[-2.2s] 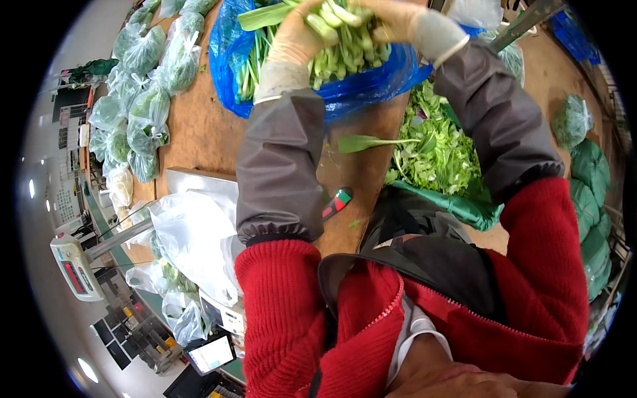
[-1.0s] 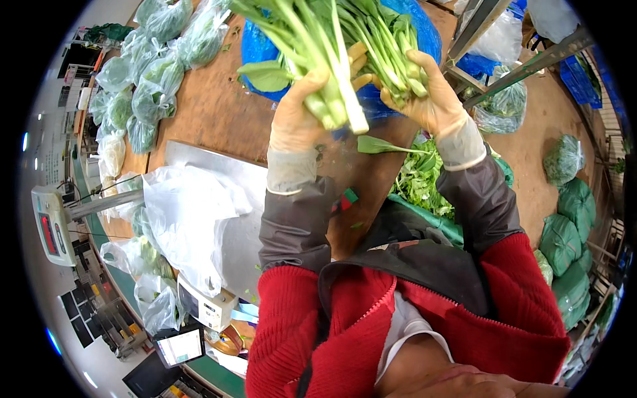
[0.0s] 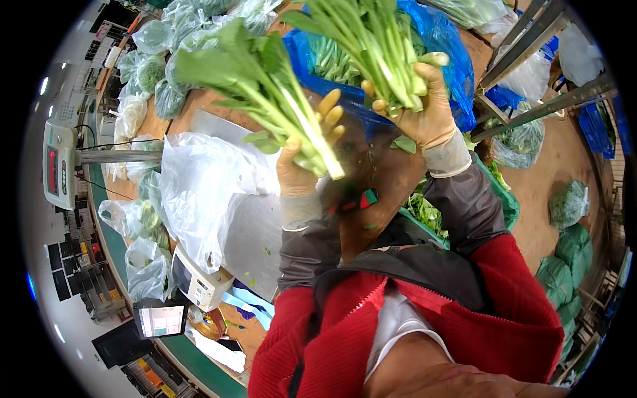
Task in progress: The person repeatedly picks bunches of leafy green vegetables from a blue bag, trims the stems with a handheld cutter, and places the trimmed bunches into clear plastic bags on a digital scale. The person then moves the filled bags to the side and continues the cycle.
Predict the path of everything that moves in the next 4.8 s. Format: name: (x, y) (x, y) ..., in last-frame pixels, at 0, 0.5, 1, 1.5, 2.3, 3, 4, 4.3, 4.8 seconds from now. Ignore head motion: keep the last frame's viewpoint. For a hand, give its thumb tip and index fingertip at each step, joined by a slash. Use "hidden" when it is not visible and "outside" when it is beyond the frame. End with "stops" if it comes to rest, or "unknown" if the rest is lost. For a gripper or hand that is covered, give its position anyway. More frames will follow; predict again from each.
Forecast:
bunch of leafy greens: (318, 75) (296, 68) (338, 91) (353, 90) (359, 104) (361, 116) (372, 115) (373, 169) (365, 186)
single leafy green stalk: hidden hidden (427, 98) (426, 121) (416, 146) (426, 102) hidden hidden (390, 138)
left hand: (293, 143)/(320, 109) (296, 126)/(313, 84) (324, 120)/(333, 100) (363, 121)/(367, 112) (360, 127)/(371, 112) (346, 151)/(369, 125) (362, 142)/(382, 128) (350, 181)/(388, 192) (296, 203)/(359, 221)
right hand: (421, 62)/(376, 58) (388, 65)/(350, 70) (398, 105)/(394, 95) (384, 123)/(386, 110) (398, 116)/(384, 113) (418, 124)/(414, 118) (464, 145)/(450, 99) (403, 199)/(336, 178) (374, 164)/(326, 183)

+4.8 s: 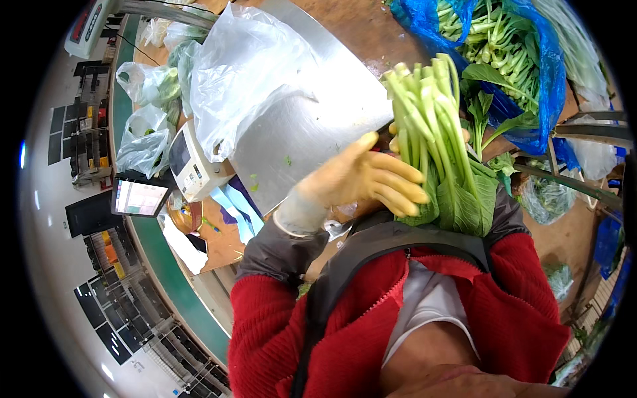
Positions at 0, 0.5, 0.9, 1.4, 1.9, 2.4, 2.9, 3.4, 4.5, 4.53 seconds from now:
bunch of leafy greens: (440, 149) (351, 151) (309, 161) (292, 121) (279, 98) (267, 77) (255, 56) stops
clear plastic bag: (249, 75) (249, 102) (242, 110) (216, 119) (212, 118) (234, 82) (260, 62) stops
single leafy green stalk: (485, 119) (485, 119) (485, 119) (485, 119) (485, 119) (485, 119) (482, 139) (495, 143) (470, 142) (470, 143)
left hand: (368, 125)/(418, 180) (236, 108)/(228, 100) (226, 104)/(224, 97) (216, 144)/(184, 143) (219, 181)/(197, 171) (221, 166)/(208, 145) (327, 136)/(325, 113) (451, 164)/(451, 159) (451, 180)/(454, 158) (451, 181)/(455, 160)
right hand: (461, 134)/(398, 123) (360, 121)/(312, 122) (293, 132)/(274, 143) (250, 72)/(234, 86) (269, 49)/(262, 51) (267, 51)/(270, 40) (486, 181)/(501, 171) (477, 188)/(494, 173) (454, 185)/(458, 186) (454, 187)/(457, 187)

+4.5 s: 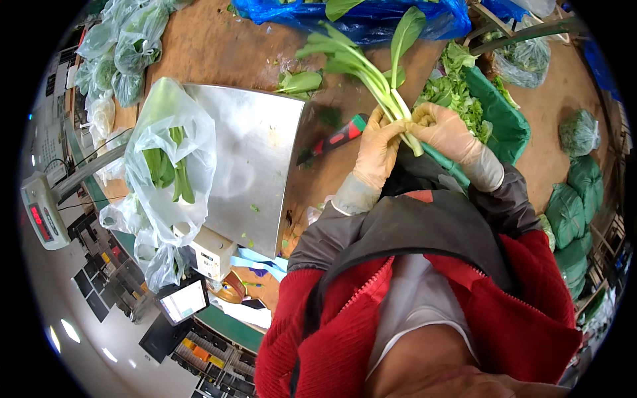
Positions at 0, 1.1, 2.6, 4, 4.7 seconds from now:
bunch of leafy greens: (169, 154) (169, 154) (144, 162) (153, 159) (153, 159)
clear plastic bag: (171, 159) (171, 159) (155, 171) (156, 155) (156, 155)
single leafy green stalk: (376, 82) (360, 84) hidden hidden hidden
left hand: (400, 124)/(392, 100) (393, 111)/(397, 82) (118, 234)/(109, 233) outside outside
right hand: (407, 127)/(413, 124) (513, 121)/(510, 122) (157, 93)/(157, 86) outside outside

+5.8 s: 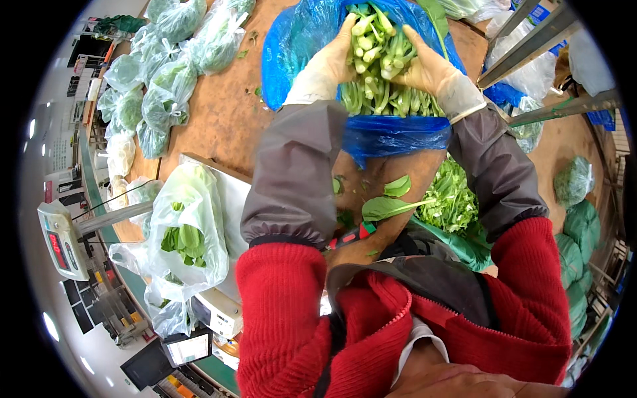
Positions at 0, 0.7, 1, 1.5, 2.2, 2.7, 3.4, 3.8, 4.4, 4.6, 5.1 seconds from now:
bunch of leafy greens: (378, 45) (364, 113) (366, 118) (370, 128) (366, 126) (364, 127) (336, 140) (328, 142) (325, 145) (326, 150) (335, 154)
left hand: (352, 18)/(383, 30) (360, 134)/(355, 118) (347, 148)/(342, 131) (353, 157)/(353, 142) (349, 164)/(349, 141) (378, 168)/(358, 145) (359, 172)/(355, 161) (349, 179)/(350, 169) (360, 178)/(355, 163) (358, 182)/(357, 167) (349, 189)/(362, 182)
right hand: (401, 29)/(380, 48) (372, 147)/(373, 133) (387, 152)/(392, 139) (373, 183)/(400, 151) (460, 217)/(447, 207) (387, 179)/(391, 157) (389, 176)/(389, 171) (449, 190)/(450, 180) (367, 181)/(369, 171) (367, 189)/(373, 177) (369, 225)/(367, 217)

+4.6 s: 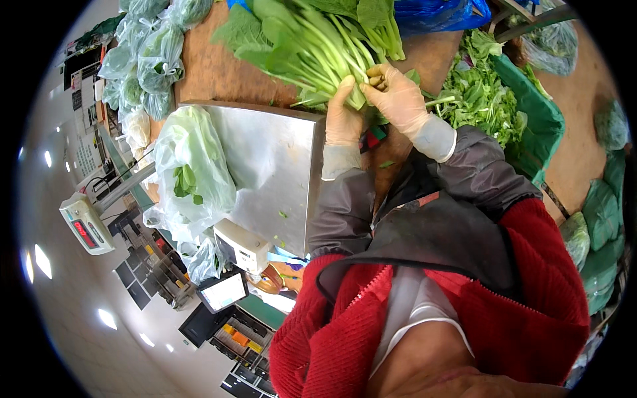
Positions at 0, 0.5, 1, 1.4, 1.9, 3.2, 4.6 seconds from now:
bunch of leafy greens: (304, 52) (320, 56) (322, 59) (323, 55) (313, 63) (357, 26) (483, 22)
left hand: (348, 80)/(349, 67) (344, 90)/(360, 82) (349, 88)/(355, 68) (342, 92)/(350, 71) (325, 107)/(340, 85) (360, 117)/(286, 88) (327, 120)/(278, 100)
right hand: (362, 87)/(370, 75) (366, 125)/(362, 116) (405, 149)/(403, 145) (383, 106)/(398, 69) (346, 125)/(348, 92) (378, 101)/(331, 54) (536, 89)/(414, 27)

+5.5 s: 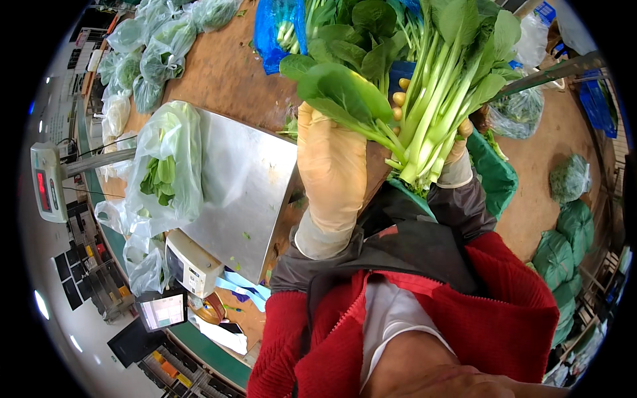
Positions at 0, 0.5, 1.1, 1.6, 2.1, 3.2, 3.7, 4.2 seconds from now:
clear plastic bag: (166, 169) (166, 169) (166, 169) (166, 169) (171, 179) (173, 180) (151, 181) (174, 193)
bunch of leafy greens: (448, 99) (468, 99) (539, 103) (427, 61) (138, 130) (167, 179) (149, 190) (172, 197)
left hand: (317, 116)/(334, 76) (341, 122)/(352, 112) (418, 145)/(408, 116) (255, 153)/(230, 149) (143, 222)/(134, 214) (133, 262)/(120, 250) (120, 263)/(104, 255) (129, 273)/(119, 273)
right hand: (470, 124)/(400, 83) (489, 121)/(426, 74) (549, 148)/(499, 69) (420, 93)/(366, 49) (125, 171)/(123, 159) (179, 140)/(151, 140) (127, 76)/(134, 69) (149, 53)/(158, 46)

